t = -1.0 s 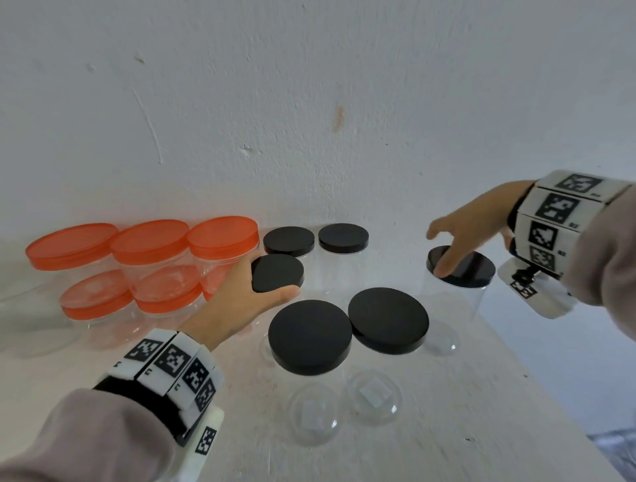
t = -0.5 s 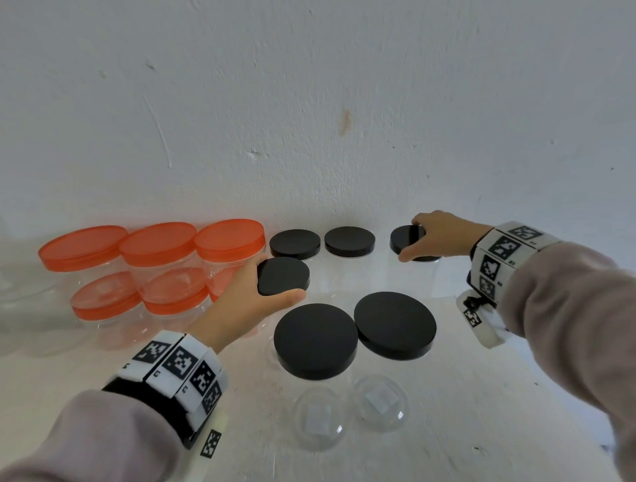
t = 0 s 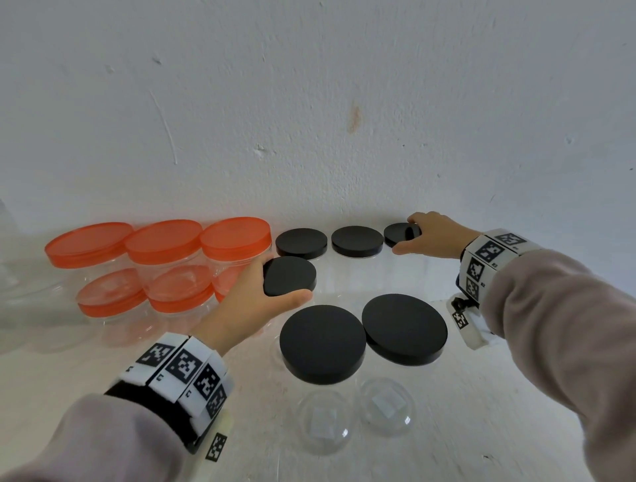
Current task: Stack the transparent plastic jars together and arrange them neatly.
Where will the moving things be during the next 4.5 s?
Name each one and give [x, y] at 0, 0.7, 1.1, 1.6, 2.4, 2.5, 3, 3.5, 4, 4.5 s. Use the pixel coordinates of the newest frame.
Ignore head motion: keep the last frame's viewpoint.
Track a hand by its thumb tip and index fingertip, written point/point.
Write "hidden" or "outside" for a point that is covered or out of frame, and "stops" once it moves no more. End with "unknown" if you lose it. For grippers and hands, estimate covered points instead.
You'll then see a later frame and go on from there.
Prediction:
clear jar with black lid: [396, 364] [396, 364] [411, 327] [427, 298] [441, 300] [441, 300] [441, 300] [441, 300] [435, 302] [426, 300]
clear jar with black lid: [324, 381] [324, 381] [324, 381] [324, 381] [324, 381] [322, 382] [363, 316] [363, 303] stops
clear jar with black lid: [291, 307] [291, 309] [291, 309] [292, 308] [292, 309] [291, 308] [300, 309] [311, 308] stops
left hand: [312, 291]/[292, 258] [312, 292]/[293, 261] [312, 290]/[288, 257] [311, 291]/[286, 254] [312, 291]/[293, 259] [312, 290]/[291, 258] [326, 287]/[306, 254] [332, 286]/[300, 249] [333, 292]/[312, 254] [333, 287]/[289, 245]
right hand: [392, 249]/[409, 234] [389, 320]/[365, 270] [408, 321]/[412, 279] [419, 284]/[432, 269] [326, 357]/[319, 299] [303, 385]/[301, 319] [347, 306]/[357, 272] [347, 288]/[372, 276] [396, 265]/[409, 242] [410, 280]/[423, 249]

